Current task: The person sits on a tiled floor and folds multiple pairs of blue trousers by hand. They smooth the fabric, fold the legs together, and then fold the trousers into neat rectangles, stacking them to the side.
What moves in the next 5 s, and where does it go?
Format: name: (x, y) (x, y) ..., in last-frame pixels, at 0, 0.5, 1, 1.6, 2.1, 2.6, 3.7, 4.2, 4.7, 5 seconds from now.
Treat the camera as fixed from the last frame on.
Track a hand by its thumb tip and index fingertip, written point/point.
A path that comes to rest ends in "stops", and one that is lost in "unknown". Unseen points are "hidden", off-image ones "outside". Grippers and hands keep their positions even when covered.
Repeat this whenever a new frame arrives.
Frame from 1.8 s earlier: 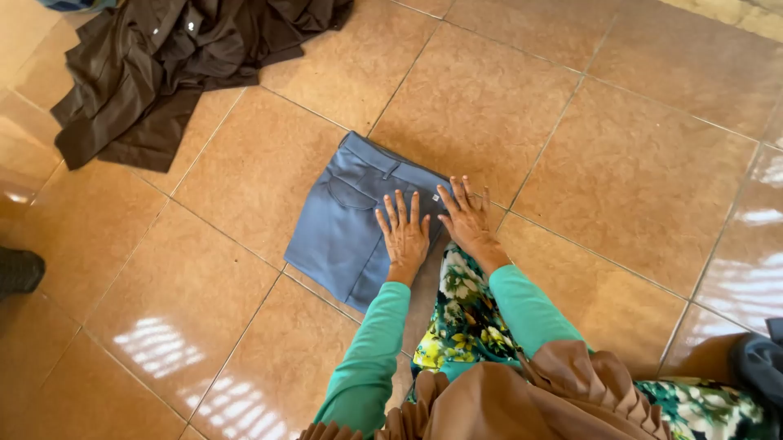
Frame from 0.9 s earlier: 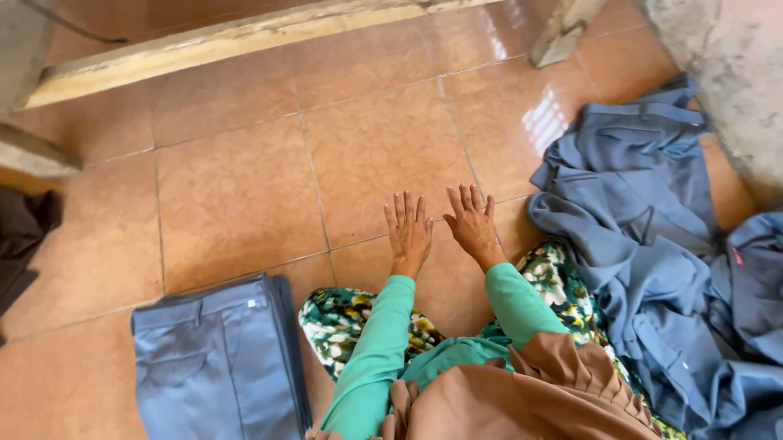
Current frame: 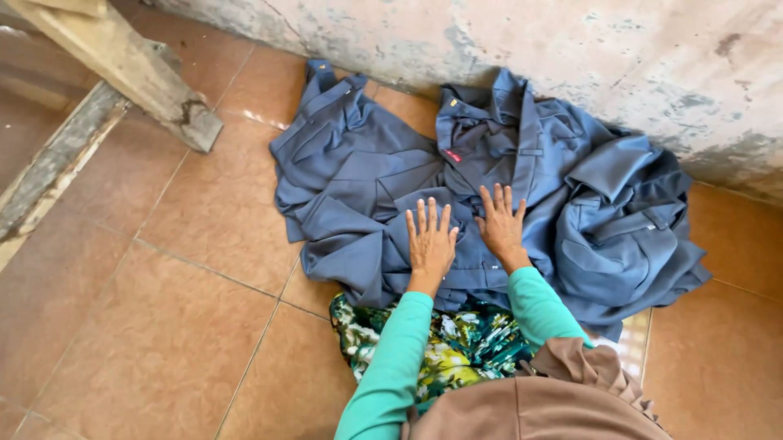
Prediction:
blue trousers with red waistband label: (511, 165) (511, 173) (473, 204) (470, 215) (463, 231) (460, 226) (428, 216) (388, 156) (341, 245) (286, 298)
left hand: (457, 230)/(447, 206) (471, 244)/(468, 201) (389, 307)/(389, 289) (402, 216)/(397, 206) (409, 259)/(405, 255) (403, 255)/(398, 241) (310, 226)/(302, 193) (234, 180)/(239, 168) (248, 366)/(253, 371) outside
right hand: (476, 220)/(482, 187) (472, 225)/(475, 224) (396, 249)/(390, 244) (406, 203)/(405, 206) (378, 212)/(377, 205) (364, 197)/(365, 196) (414, 180)/(415, 181) (372, 120)/(380, 121) (320, 290)/(327, 292) (287, 354)/(286, 355)

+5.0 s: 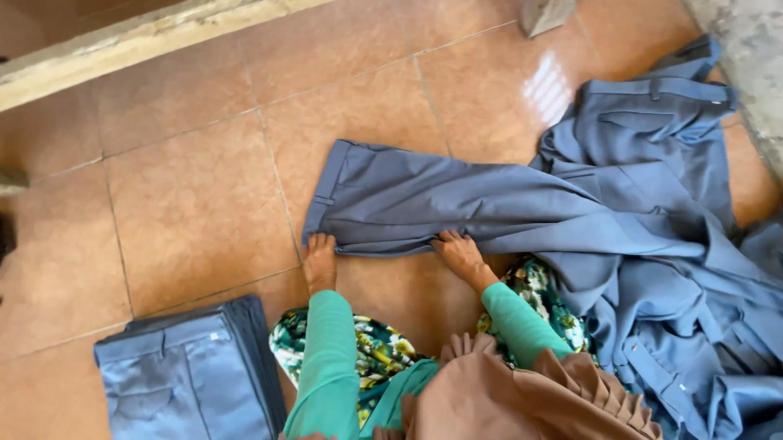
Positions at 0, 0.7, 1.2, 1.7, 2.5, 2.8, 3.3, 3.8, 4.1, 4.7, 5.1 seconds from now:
blue trousers with red waistband label: (477, 208) (392, 203) (324, 212) (312, 235) (312, 227) (300, 220) (319, 224) (315, 226) (321, 233) (328, 241) (327, 245)
left hand: (330, 242)/(330, 245) (380, 271)/(380, 251) (252, 250)/(256, 236) (332, 277)/(324, 294) (285, 242)/(291, 258) (254, 252)/(268, 270) (296, 261)/(300, 283) (328, 259)/(335, 265) (302, 254)/(300, 265) (306, 270)/(298, 284) (322, 281)/(286, 296)
right hand: (439, 247)/(435, 245) (415, 259)/(406, 255) (433, 264)/(429, 261) (424, 268)/(415, 263) (444, 235)/(469, 201) (467, 241)/(491, 207) (431, 216)/(433, 206) (405, 206)/(408, 183) (452, 267)/(470, 243) (514, 260)/(515, 246) (486, 245)/(519, 228)

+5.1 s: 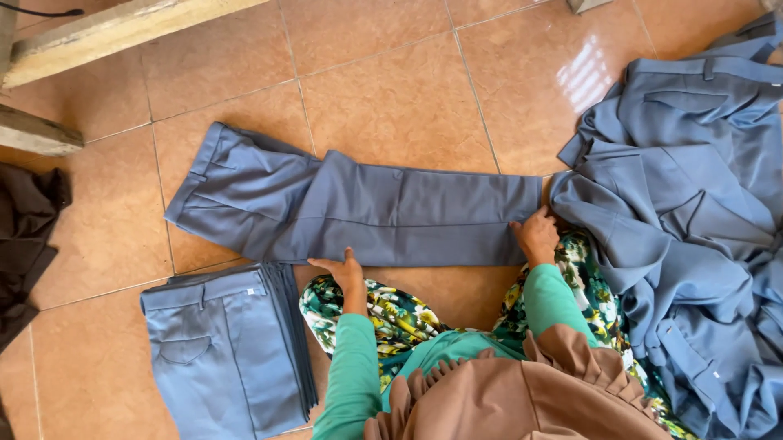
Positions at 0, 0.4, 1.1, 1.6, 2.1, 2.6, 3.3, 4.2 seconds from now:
blue trousers with red waistband label: (355, 214) (360, 211) (408, 206) (383, 208) (384, 205) (380, 207) (448, 195) (425, 205)
left hand: (349, 248)/(313, 261) (390, 246)/(384, 234) (508, 283)/(505, 250) (513, 294)/(507, 289) (391, 220)/(379, 205) (374, 242)/(363, 216) (440, 215)/(443, 211) (391, 242)/(359, 237)
right hand: (512, 223)/(547, 207) (516, 204)/(531, 202) (553, 152)/(566, 129) (451, 205)/(451, 190) (506, 237)/(514, 214) (487, 236)/(513, 219) (485, 177)/(504, 140) (466, 271)/(467, 234)

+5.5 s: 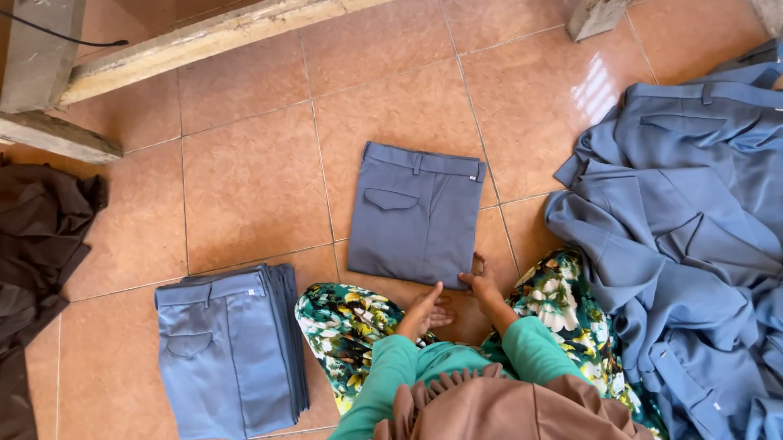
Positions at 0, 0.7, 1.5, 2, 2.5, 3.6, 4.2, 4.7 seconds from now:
blue trousers with red waistband label: (417, 216) (422, 239) (169, 320) (223, 358) (218, 363) stops
left hand: (442, 278)/(441, 299) (430, 285)/(418, 289) (207, 395)/(189, 391) (255, 417)/(239, 427) (247, 431)/outside (266, 285)/(243, 274) (371, 241)/(356, 225) (526, 240)/(522, 215)
right hand: (458, 273)/(476, 251) (474, 203)/(489, 206) (204, 231)/(215, 212) (256, 300)/(269, 278) (250, 302)/(265, 277) (284, 282)/(263, 263) (378, 240)/(378, 212) (533, 240)/(552, 214)

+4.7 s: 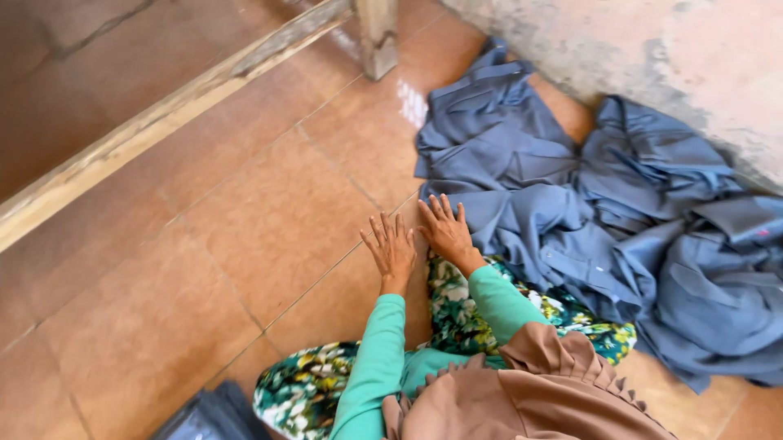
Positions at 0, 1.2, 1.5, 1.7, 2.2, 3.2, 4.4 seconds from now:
blue trousers: (648, 165) (666, 152) (672, 141) (665, 139) (674, 117) (577, 141) (393, 181)
left hand: (412, 231)/(399, 215) (607, 200)/(606, 182) (579, 185)/(571, 171) (564, 193)/(559, 179) (574, 142)/(564, 140) (438, 158)/(449, 166) (221, 288)/(240, 283)
right hand: (417, 229)/(419, 202) (628, 195)/(623, 183) (585, 203)/(586, 197) (621, 169)/(625, 153) (600, 134)/(614, 126) (561, 197)/(553, 203) (385, 249)/(385, 249)

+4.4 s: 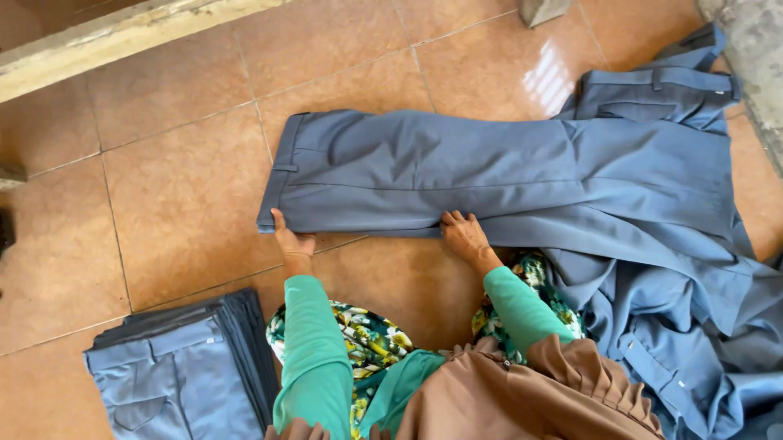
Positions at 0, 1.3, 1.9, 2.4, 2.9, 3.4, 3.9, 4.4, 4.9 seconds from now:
blue trousers: (502, 177) (460, 186) (455, 192) (339, 205) (322, 207) (316, 208) (324, 215) (321, 218) (358, 207)
left hand: (270, 201)/(289, 200) (377, 231)/(393, 239) (368, 226)/(381, 233) (250, 263)/(253, 267) (350, 219)/(368, 228) (332, 219)/(354, 222) (355, 247)/(361, 256) (367, 264)/(367, 280) (375, 258)/(385, 278)
right hand: (446, 230)/(445, 230) (407, 255)/(399, 237) (433, 239)/(421, 232) (410, 230)/(402, 225) (383, 226)/(383, 227) (492, 169)/(491, 172) (520, 225)/(513, 222) (516, 202)/(527, 204) (567, 175)/(568, 185)

